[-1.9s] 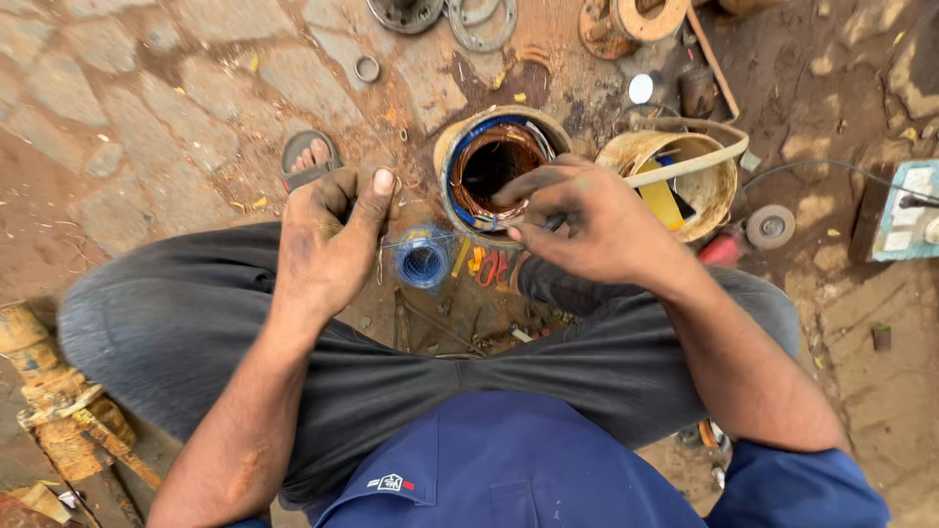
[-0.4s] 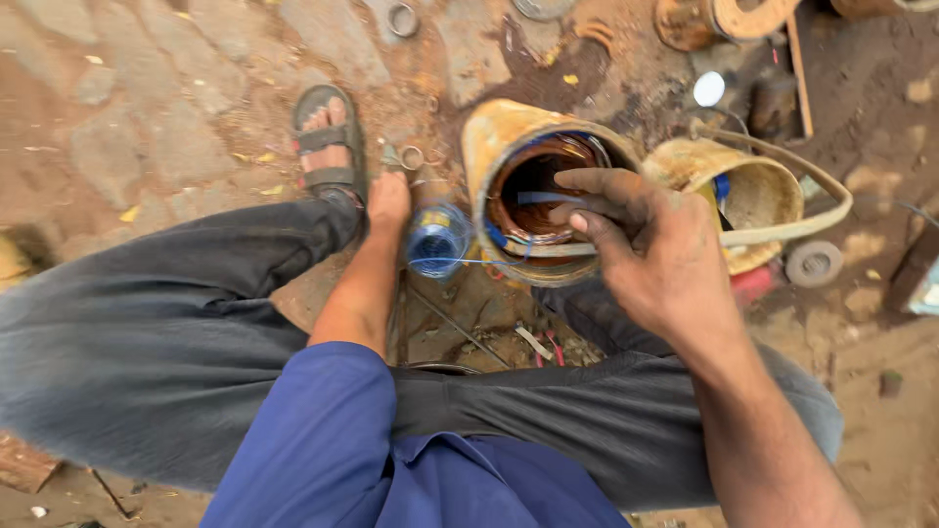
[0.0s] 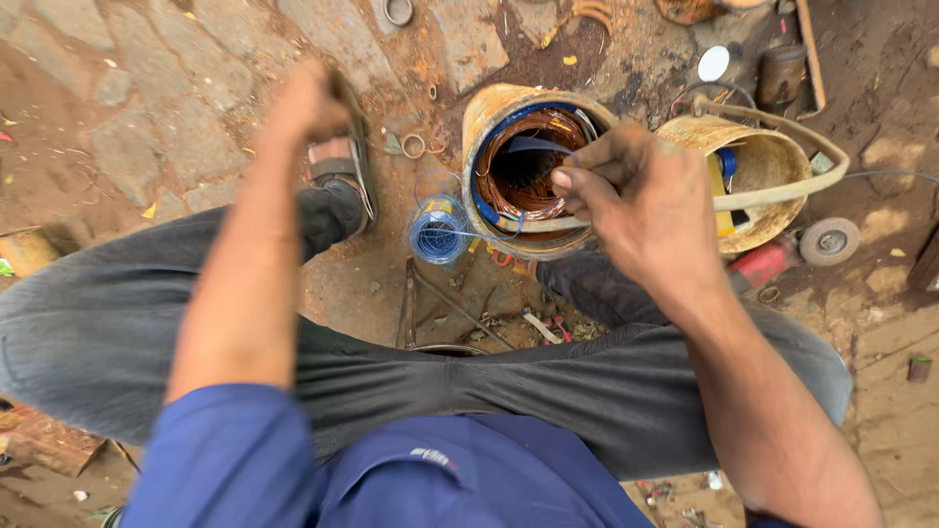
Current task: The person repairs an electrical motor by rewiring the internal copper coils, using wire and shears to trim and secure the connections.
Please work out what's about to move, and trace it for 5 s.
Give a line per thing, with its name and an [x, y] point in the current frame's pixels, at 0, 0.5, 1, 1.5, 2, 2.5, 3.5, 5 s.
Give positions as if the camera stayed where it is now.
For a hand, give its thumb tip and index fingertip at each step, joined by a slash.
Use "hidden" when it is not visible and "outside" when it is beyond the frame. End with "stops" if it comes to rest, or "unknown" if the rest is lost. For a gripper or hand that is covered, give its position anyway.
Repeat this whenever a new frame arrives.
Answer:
bent white wire: hidden [419, 126] [502, 155] [597, 284] [597, 289] [609, 380] [631, 357] [498, 238]
blue binding twine: [540, 145] [546, 173] [576, 164] [540, 156] [526, 173] [519, 236] [519, 228] [512, 219]
left hand: [340, 110]/[335, 100] [364, 85]/[309, 90] [494, 200]/[472, 190] [504, 289]/[528, 256] [521, 306]/[548, 258] [531, 277]/[542, 253] [536, 267]/[541, 255] [496, 226]/[499, 224]
right hand: [571, 170]/[574, 164] [577, 200]/[581, 192] [592, 200]/[598, 202] [571, 172]/[575, 163] [560, 181]/[573, 185] [549, 201]/[556, 204] [538, 213]/[546, 206] [538, 204]/[548, 205]

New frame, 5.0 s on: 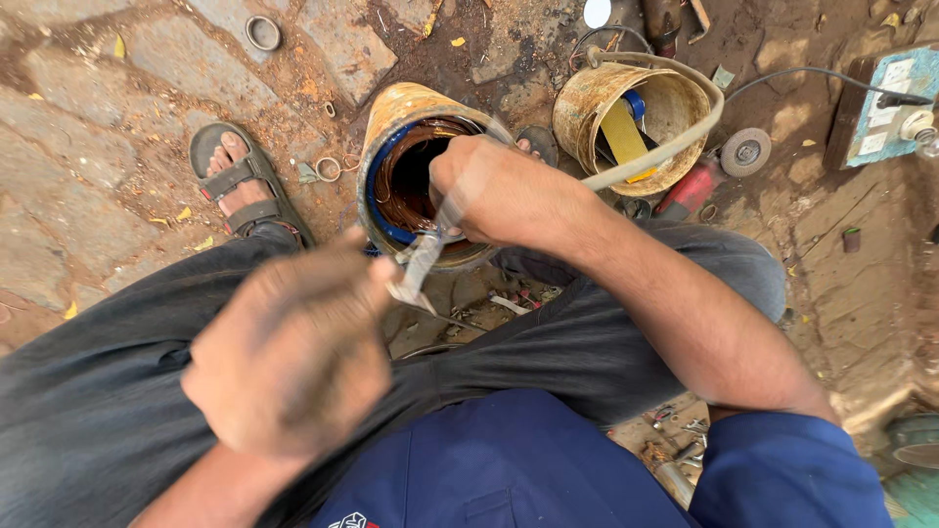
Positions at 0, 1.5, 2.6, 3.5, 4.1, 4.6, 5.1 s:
red-handled scissors: hidden [454, 273] [454, 273] [454, 273] [454, 273] [454, 273] [463, 230]
bent white wire: [428, 246] [309, 183] stops
blue binding twine: [428, 232] [412, 282] [438, 247] [425, 248] [451, 241] [428, 259] [157, 317]
left hand: [385, 275]/[381, 280] [390, 318]/[380, 333] [399, 323]/[401, 321] [386, 327]/[390, 307] [444, 361]/[417, 387] [401, 381]/[383, 380] [133, 299]/[126, 300]
right hand: [449, 210]/[460, 207] [483, 187]/[494, 153] [474, 204]/[489, 198] [481, 234]/[493, 232] [459, 185]/[463, 184] [500, 268]/[490, 251] [455, 236]/[463, 238]

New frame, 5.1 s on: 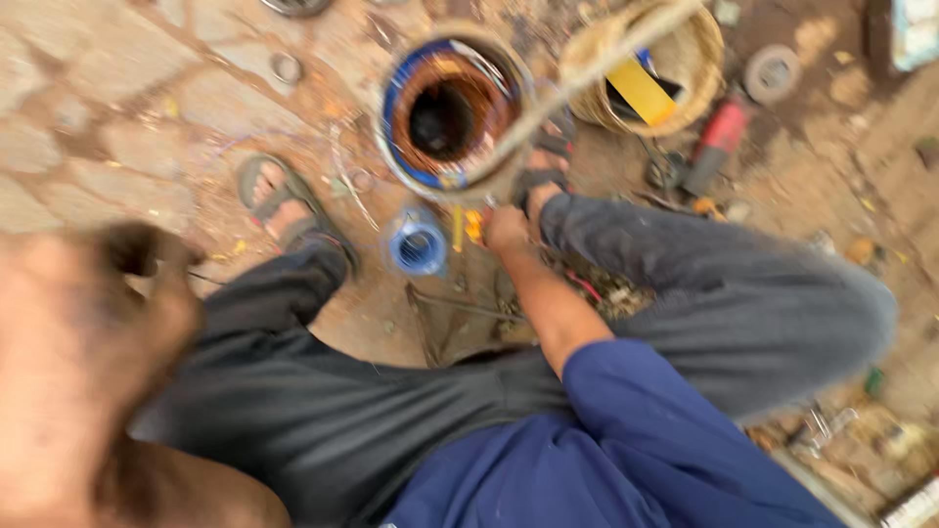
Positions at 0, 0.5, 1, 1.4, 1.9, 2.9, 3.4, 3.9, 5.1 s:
red-handled scissors: [491, 214] [502, 237] [516, 269] [532, 305] [544, 306] [477, 237] [523, 289] [477, 185] [438, 208]
blue binding twine: [213, 279] [511, 102] [494, 103] [426, 172] [427, 159] [448, 161] [453, 171] [453, 171] [498, 218]
left hand: [185, 220]/[179, 227] [440, 178]/[449, 159] [453, 177]/[449, 158] [399, 186]/[411, 162] [413, 173]/[410, 160] [442, 118]/[452, 119] [368, 76]/[376, 64] [319, 168]/[341, 177] [485, 251]/[503, 257]
right hand: [485, 224]/[494, 225] [481, 212]/[501, 208] [516, 221]/[533, 225] [540, 292]/[532, 284] [540, 336]/[527, 314] [528, 223]/[469, 235] [559, 323]/[506, 323] [476, 185]/[493, 195] [477, 88]/[470, 73]

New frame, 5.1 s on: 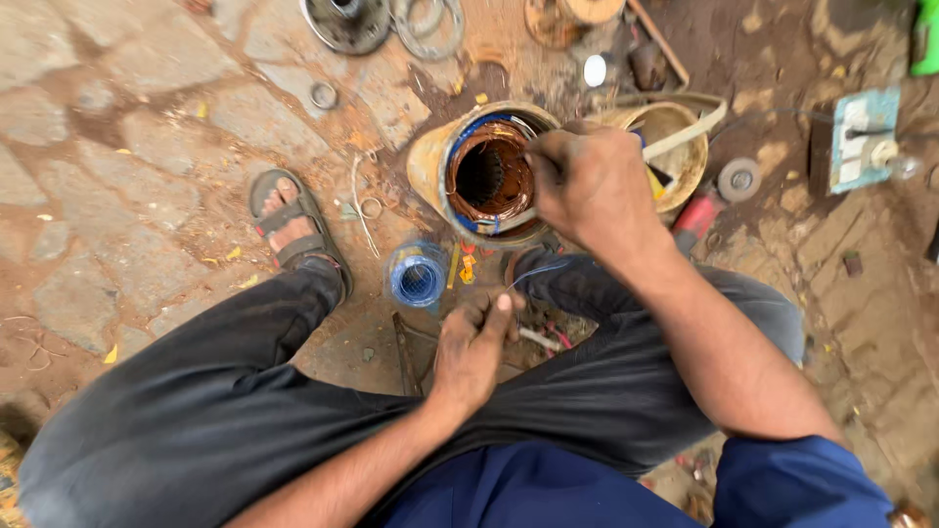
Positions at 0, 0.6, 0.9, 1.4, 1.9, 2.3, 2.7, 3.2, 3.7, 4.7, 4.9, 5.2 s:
blue binding twine: [536, 273] [489, 201] [531, 268] [525, 258] [526, 257] [524, 258] [524, 257] [523, 259] [520, 252] [506, 260] [504, 228] [531, 215]
flat gray motor cable: [678, 139] [678, 139] [678, 139] [678, 139] [678, 139] [678, 139] [678, 139] [678, 139] [678, 139] [678, 139] [594, 176] [589, 155]
left hand: [508, 299]/[520, 306] [529, 292]/[535, 296] [528, 297]/[536, 300] [509, 289]/[515, 291] [505, 291]/[511, 289] [502, 292]/[507, 289] [502, 288]/[506, 288] [500, 285]/[507, 287] [498, 283]/[505, 280] [484, 291]/[484, 287] [501, 257]/[496, 238] [510, 222]/[495, 209]
right hand: [532, 160]/[528, 147] [515, 169]/[519, 166] [500, 183]/[507, 190] [481, 182]/[486, 190] [483, 188]/[483, 192] [483, 197]/[480, 193] [481, 195]/[480, 195] [479, 196]/[479, 188] [488, 200]/[482, 188] [576, 201]/[539, 185] [637, 176]/[609, 141] [596, 156]/[595, 146]

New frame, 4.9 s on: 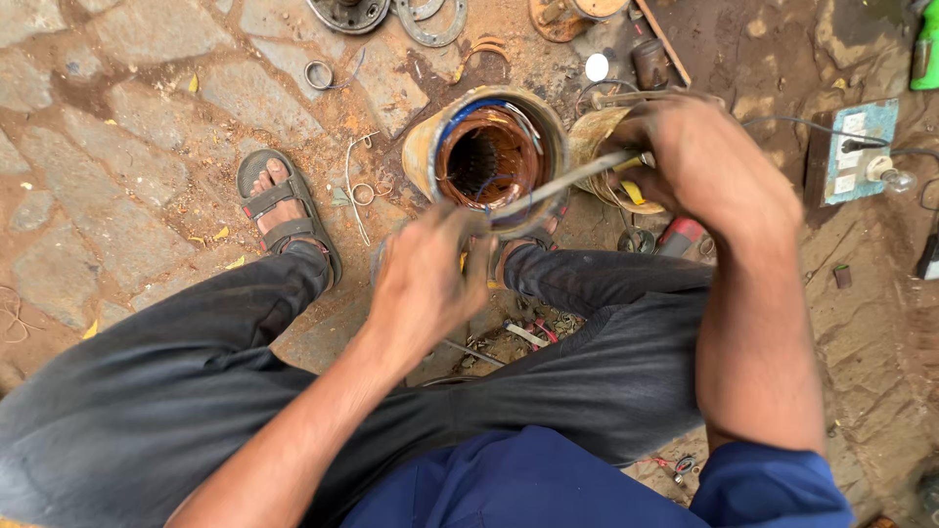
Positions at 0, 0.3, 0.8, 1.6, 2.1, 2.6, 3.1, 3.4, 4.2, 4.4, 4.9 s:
blue binding twine: [491, 217] [515, 203] [512, 202] [508, 201] [508, 204] [491, 229] [474, 213] [471, 208] [498, 220] [532, 230] [489, 201]
flat gray motor cable: [587, 170] [576, 145] [544, 146] [615, 59] [619, 68] [697, 111] stops
left hand: [487, 246]/[484, 227] [501, 213]/[486, 199] [494, 212]/[487, 190] [499, 199]/[481, 189] [496, 197]/[484, 191] [478, 228]/[493, 221] [452, 251]/[466, 199] [464, 209]/[463, 192] [505, 264]/[512, 242] [495, 258]/[497, 235] [502, 288]/[509, 248]
right hand: [631, 173]/[604, 135] [590, 150]/[590, 139] [563, 115]/[541, 108] [530, 202]/[524, 194] [519, 198]/[525, 193] [511, 225]/[515, 230] [489, 212]/[468, 202] [478, 215]/[468, 199] [582, 99]/[591, 91] [612, 173]/[615, 166] [539, 113]/[545, 101]

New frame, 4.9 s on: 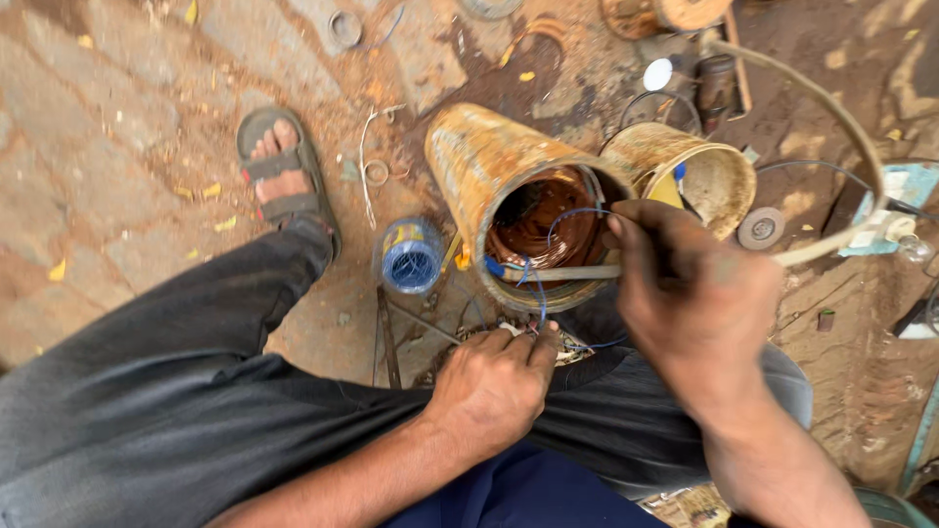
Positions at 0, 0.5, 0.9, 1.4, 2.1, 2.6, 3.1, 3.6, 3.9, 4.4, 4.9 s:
blue binding twine: [537, 286] [538, 298] [529, 301] [529, 295] [523, 293] [520, 307] [547, 313] [528, 261] [525, 270] [524, 285] [521, 276]
left hand: [529, 368]/[543, 325] [518, 375]/[536, 332] [525, 366]/[544, 327] [525, 312]/[528, 297] [524, 303]/[529, 288] [514, 362]/[547, 323] [540, 330]/[561, 308] [539, 260]/[544, 262] [529, 279]/[530, 276] [534, 298]/[537, 284] [525, 288]/[529, 285]
right hand: [624, 221]/[634, 209] [565, 223]/[569, 229] [528, 233]/[527, 233] [502, 214]/[499, 213] [502, 223]/[497, 222] [508, 222]/[504, 219] [505, 223]/[502, 221] [500, 224]/[496, 215] [492, 228]/[490, 220] [494, 238]/[495, 230] [493, 220]/[495, 225]

